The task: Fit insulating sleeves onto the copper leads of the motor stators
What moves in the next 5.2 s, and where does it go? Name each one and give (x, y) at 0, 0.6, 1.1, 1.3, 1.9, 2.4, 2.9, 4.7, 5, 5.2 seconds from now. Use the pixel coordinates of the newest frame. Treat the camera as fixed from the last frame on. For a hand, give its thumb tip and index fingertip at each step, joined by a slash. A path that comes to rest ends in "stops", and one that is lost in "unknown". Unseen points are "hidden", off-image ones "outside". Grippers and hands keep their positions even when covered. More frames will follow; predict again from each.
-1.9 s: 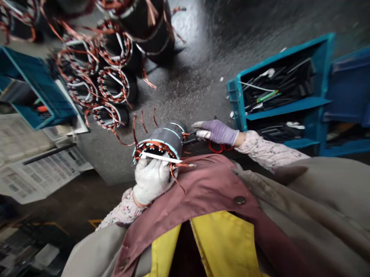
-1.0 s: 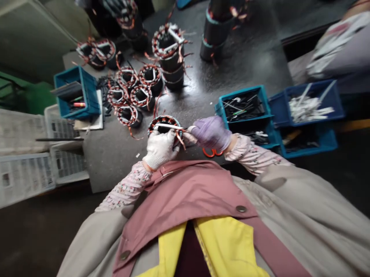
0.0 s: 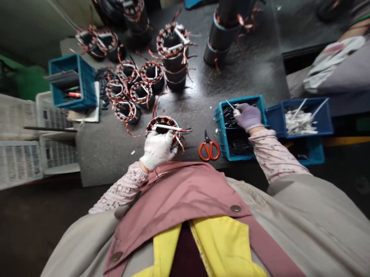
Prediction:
motor stator with copper leads: (163, 130) (165, 129) (165, 130) (165, 129) (164, 130) (163, 129) (161, 130) (121, 149) stops
motor stator with copper leads: (170, 140) (170, 140) (170, 140) (170, 140) (170, 140) hidden hidden (171, 134) (170, 130) (162, 131)
left hand: (173, 146)/(172, 133) (177, 143)/(176, 127) (179, 144)/(179, 130) (176, 145)/(176, 131) (164, 128)/(163, 130) (156, 144)/(157, 141) (166, 147)/(166, 150) (164, 129)/(169, 123) unknown
right hand: (230, 111)/(234, 112) (188, 131)/(192, 128) (187, 133)/(187, 128) (188, 129)/(187, 125) (175, 138)/(168, 127) (171, 141)/(163, 126) (169, 140)/(163, 127) (175, 138)/(173, 130) (174, 144)/(170, 132) (167, 143)/(167, 134)

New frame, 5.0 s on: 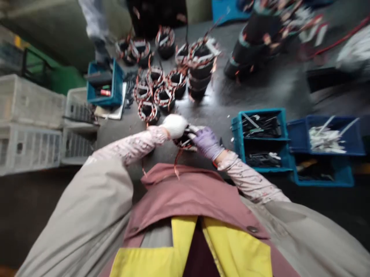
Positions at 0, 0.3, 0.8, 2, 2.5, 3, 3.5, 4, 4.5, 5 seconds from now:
motor stator with copper leads: (185, 135) (179, 136) (176, 136) (167, 134) (163, 143) (159, 141) stops
motor stator with copper leads: hidden hidden hidden (183, 144) (185, 146) (188, 146) (183, 147) (184, 144) (182, 147) (180, 157)
right hand: (188, 149)/(186, 138) (182, 148)/(182, 139) (178, 150)/(179, 139) (204, 132)/(202, 133) (184, 140)/(183, 141) (189, 156)/(188, 148) (177, 152)/(178, 152) (187, 157)/(185, 146) (187, 156)/(186, 150) (168, 141)/(168, 143)

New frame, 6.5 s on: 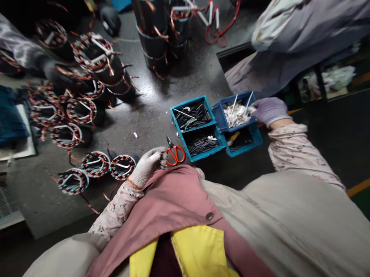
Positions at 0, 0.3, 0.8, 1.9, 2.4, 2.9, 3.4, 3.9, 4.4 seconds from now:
green and black marker pen: (190, 122) (190, 122) hidden (115, 164) (138, 158) (108, 156) (107, 158) (93, 169) (32, 223)
left hand: (166, 153)/(165, 150) (160, 156)/(161, 154) (158, 173)/(160, 168) (110, 215)/(123, 210) (113, 210)/(125, 207) (110, 211)/(122, 207) (105, 214)/(114, 210) (107, 219)/(115, 214) (93, 222)/(103, 203)
right hand: (247, 113)/(248, 111) (253, 111)/(256, 106) (199, 124)/(197, 121) (112, 162)/(121, 163) (135, 164)/(140, 162) (105, 160)/(111, 158) (107, 161)/(109, 159) (92, 174)/(90, 171) (22, 223)/(40, 211)

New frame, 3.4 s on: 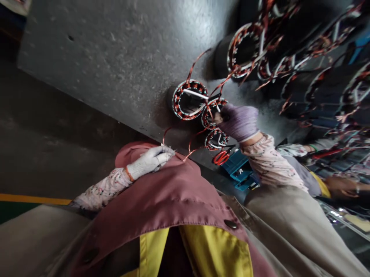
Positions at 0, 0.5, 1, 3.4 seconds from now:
motor stator with copper leads: (189, 100) (189, 100) (189, 100) (167, 102)
green and black marker pen: (223, 115) (203, 104) (248, 162) hidden
left hand: (173, 155)/(172, 155) (168, 159)/(173, 160) (182, 163)/(188, 149) (164, 115)/(161, 97)
right hand: (218, 117)/(224, 120) (193, 103)/(202, 104) (246, 151)/(252, 153) unknown

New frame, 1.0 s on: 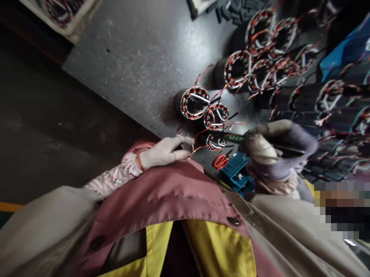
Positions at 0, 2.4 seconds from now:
motor stator with copper leads: (194, 103) (174, 102)
left hand: (188, 154)/(192, 145) (170, 117)/(168, 101)

